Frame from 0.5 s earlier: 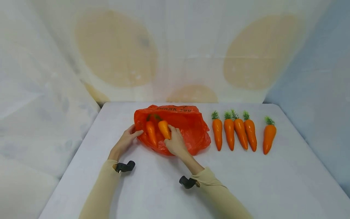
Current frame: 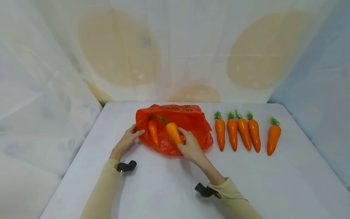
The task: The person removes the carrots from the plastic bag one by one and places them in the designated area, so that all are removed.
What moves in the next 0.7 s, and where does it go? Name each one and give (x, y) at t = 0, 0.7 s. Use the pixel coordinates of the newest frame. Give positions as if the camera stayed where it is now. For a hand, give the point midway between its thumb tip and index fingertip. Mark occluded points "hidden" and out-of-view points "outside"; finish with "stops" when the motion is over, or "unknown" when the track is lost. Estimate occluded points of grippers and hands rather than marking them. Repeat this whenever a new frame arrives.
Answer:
yellow-orange toy carrot: (174, 134) (201, 122)
right hand: (179, 135) (208, 121)

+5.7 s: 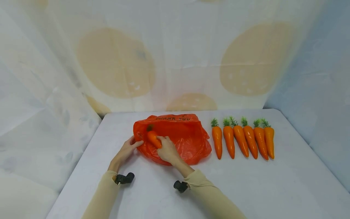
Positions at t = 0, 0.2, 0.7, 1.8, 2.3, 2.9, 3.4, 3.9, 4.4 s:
orange toy carrot: (154, 139) (158, 139) (166, 141) (179, 142) (195, 130) (228, 123) (268, 127) (283, 136) (285, 138)
right hand: (159, 143) (162, 142) (171, 144) (188, 145) (204, 134) (235, 127) (273, 131) (291, 139) (293, 142)

